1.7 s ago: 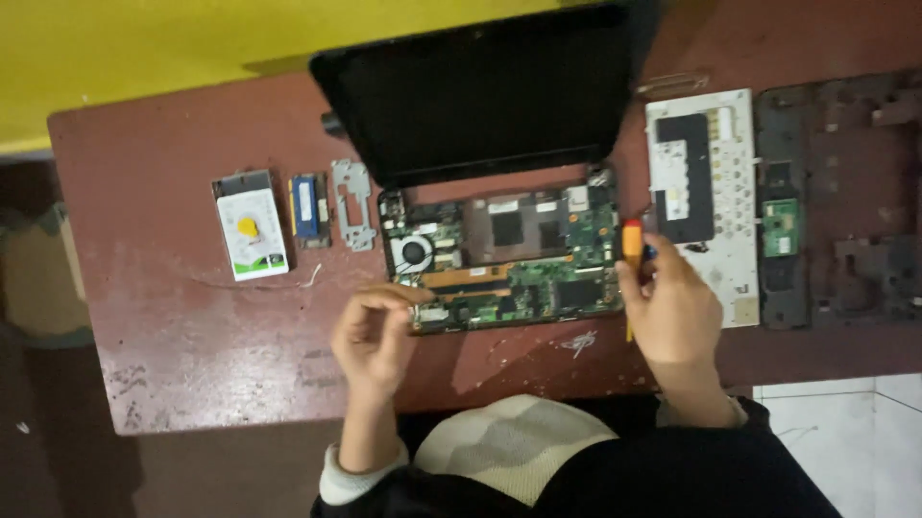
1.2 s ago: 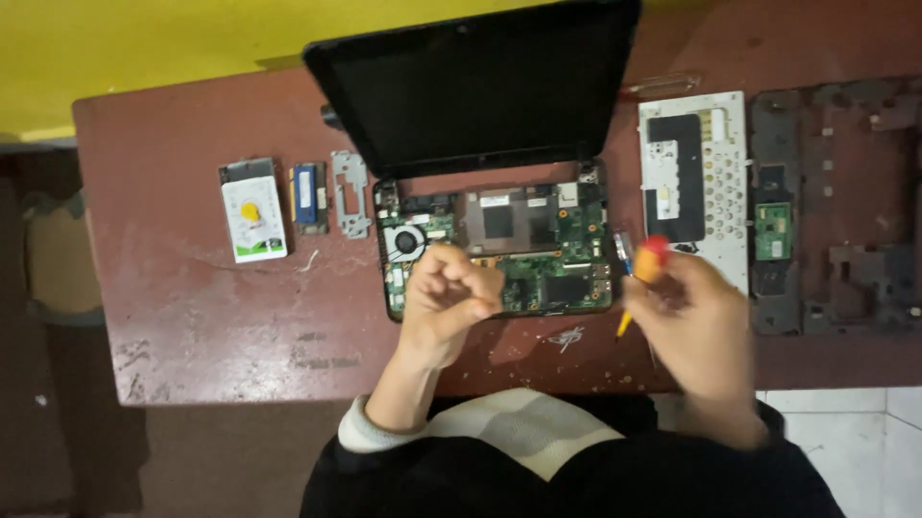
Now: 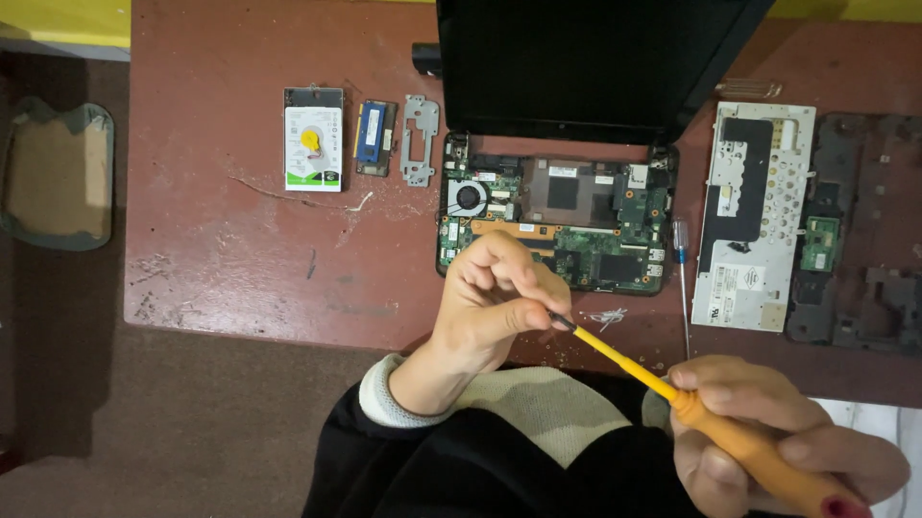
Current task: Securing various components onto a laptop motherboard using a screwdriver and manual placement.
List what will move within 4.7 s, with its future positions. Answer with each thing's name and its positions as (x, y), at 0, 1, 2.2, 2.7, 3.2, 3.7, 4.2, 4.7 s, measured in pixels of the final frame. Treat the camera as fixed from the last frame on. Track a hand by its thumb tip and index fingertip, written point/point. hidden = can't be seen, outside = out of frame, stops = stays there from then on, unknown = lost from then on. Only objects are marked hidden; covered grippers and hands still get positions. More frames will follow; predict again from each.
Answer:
orange screwdriver with red cap: (720, 432) (696, 425) (537, 259) (476, 254) (475, 259) (476, 252) (479, 245) (490, 245)
tiny dark screw: (555, 317) (529, 319) hidden hidden hidden hidden hidden hidden
left hand: (550, 318)/(531, 286) (531, 328)/(506, 285) (473, 276)/(471, 258) (467, 278)/(470, 255) (483, 280)/(475, 246) (484, 284)/(474, 245) (483, 255)/(488, 237) (491, 270)/(505, 245)
right hand: (727, 444)/(796, 447) (704, 441)/(767, 436) (524, 259)/(543, 249) (485, 275)/(475, 270) (475, 269)/(476, 252) (462, 267)/(473, 240) (464, 295)/(455, 220) (462, 272)/(502, 218)

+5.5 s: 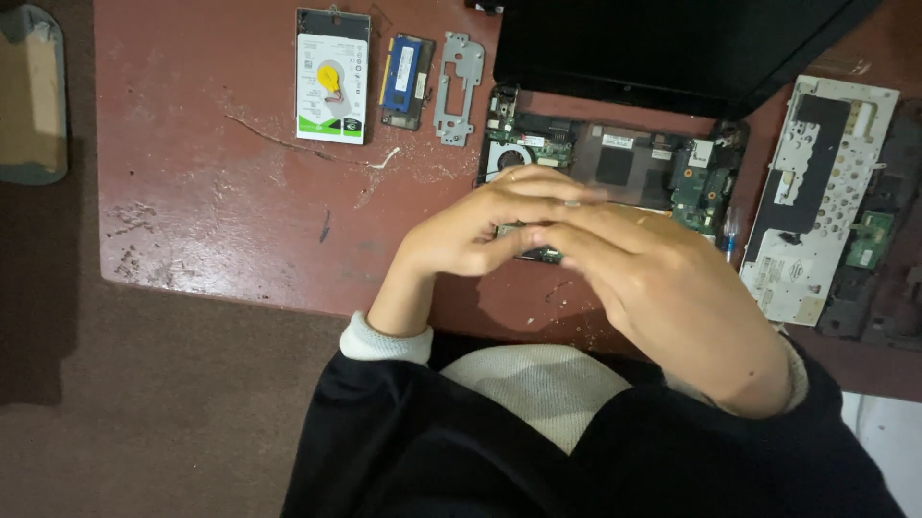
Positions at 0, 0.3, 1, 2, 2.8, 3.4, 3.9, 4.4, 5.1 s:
orange screwdriver with red cap: (547, 231) (544, 233) hidden (616, 216) (615, 209) (784, 272) (862, 398) (891, 405) outside
tiny dark screw: hidden hidden hidden hidden hidden hidden (687, 300) (710, 287) (688, 166)
left hand: (553, 234)/(601, 213) (564, 243)/(544, 231) (513, 222)/(550, 184) (353, 206)/(335, 185) (330, 177)/(331, 176) (512, 197)/(528, 211) (682, 285)/(684, 293) (709, 273)/(706, 281) (686, 156)/(689, 160)
right hand: (579, 268)/(538, 237) (496, 232)/(585, 248) (532, 253)/(541, 266) (604, 207)/(679, 185) (619, 195)/(664, 178) (797, 266)/outside (855, 409)/outside (857, 398)/outside outside

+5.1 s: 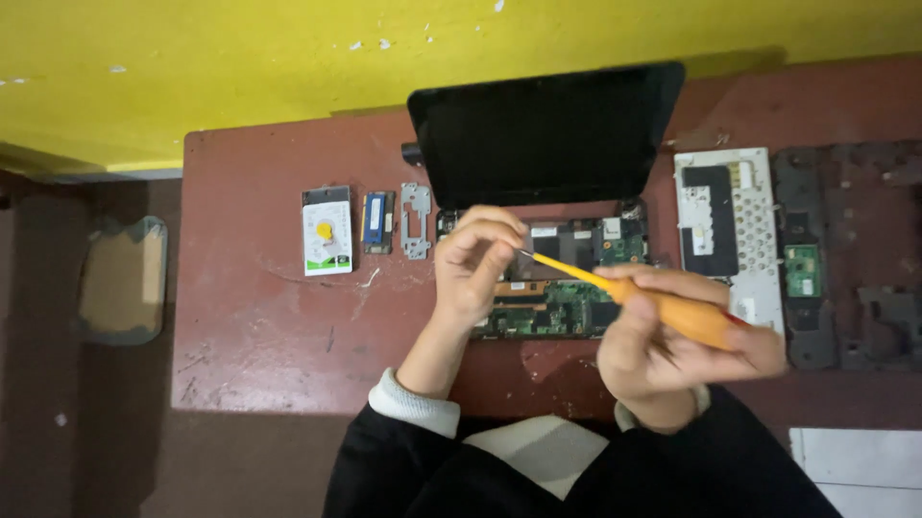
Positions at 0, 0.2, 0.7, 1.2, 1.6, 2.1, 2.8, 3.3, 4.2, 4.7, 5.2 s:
orange screwdriver with red cap: (648, 302) (615, 263) (585, 269) (575, 268) (580, 268) (577, 265) (582, 266) (569, 260) (557, 247) (477, 312) (471, 310)
tiny dark screw: (519, 249) (513, 214) (505, 217) (493, 216) (499, 223) (497, 222) (503, 221) (504, 221) hidden hidden hidden
left hand: (511, 243)/(521, 244) (505, 204)/(514, 211) (495, 208)/(507, 219) (485, 206)/(497, 216) (493, 209)/(507, 224) (489, 210)/(502, 219) (491, 211)/(504, 221) (492, 211)/(503, 219) (431, 202)/(441, 208) (427, 248)/(415, 244) (425, 245)/(414, 242)
right hand: (652, 291)/(715, 324) (616, 252)/(685, 285) (581, 269)/(642, 310) (559, 266)/(617, 305) (580, 265)/(636, 301) (581, 262)/(637, 297) (585, 260)/(643, 294) (573, 267)/(612, 289) (567, 236)/(601, 232) (467, 315)/(483, 309) (464, 313)/(478, 313)

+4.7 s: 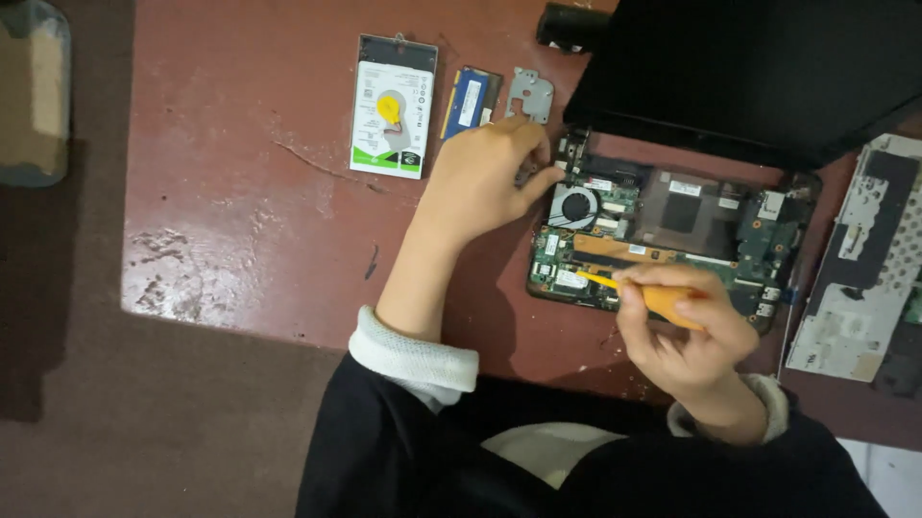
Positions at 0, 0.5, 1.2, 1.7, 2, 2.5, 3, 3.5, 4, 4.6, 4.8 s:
orange screwdriver with red cap: (648, 295) (636, 289) (602, 287) (623, 296) (614, 293) (622, 291) (687, 276) (649, 292) (639, 290) (620, 289) (623, 293)
left hand: (554, 177)/(540, 166) (550, 171)/(538, 163) (567, 283)/(610, 236) (607, 313)/(641, 289) (609, 341)/(693, 209) (616, 296)/(642, 303) (614, 280)/(649, 230) (545, 225)/(552, 228) (540, 224)/(548, 232) (576, 294)/(621, 245) (617, 308)/(616, 283)
right hand: (616, 290)/(676, 299) (610, 285)/(663, 301) (623, 325)/(609, 277) (574, 353)/(608, 234) (623, 323)/(624, 296) (666, 301)/(636, 268) (718, 299)/(722, 272) (657, 304)/(678, 291) (640, 300)/(659, 290) (586, 308)/(637, 275) (554, 330)/(660, 310)

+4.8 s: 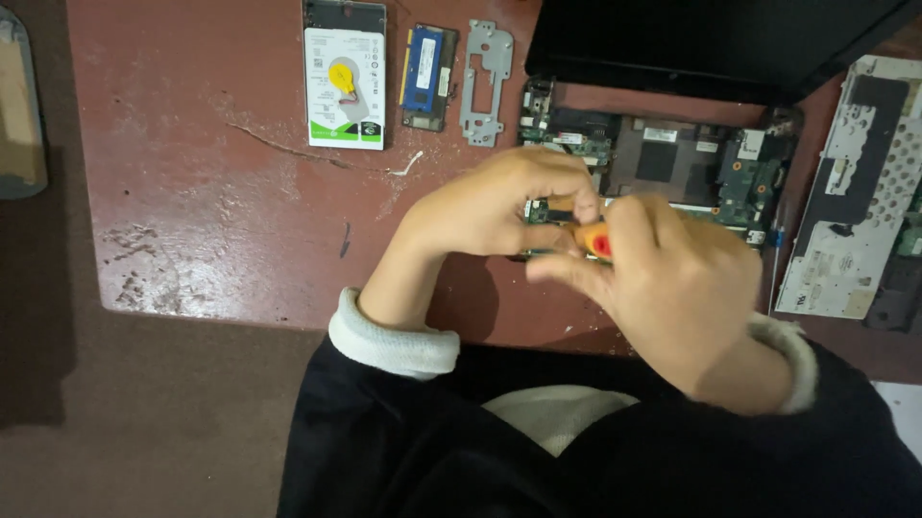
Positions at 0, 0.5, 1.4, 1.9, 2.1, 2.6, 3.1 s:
orange screwdriver with red cap: (592, 239) (598, 234) (594, 246) (583, 248) (589, 243) (846, 249) (792, 248)
left hand: (587, 256)/(584, 229) (580, 288)/(602, 228) (580, 250)/(594, 241) (582, 278)/(583, 238) (582, 243)/(579, 238) (580, 152)/(581, 132) (525, 137)/(507, 124)
right hand: (523, 283)/(632, 254) (535, 239)/(645, 257) (596, 287)/(559, 207) (553, 258)/(600, 232) (546, 223)/(607, 254) (827, 223)/(834, 254) (782, 247)/(816, 226)

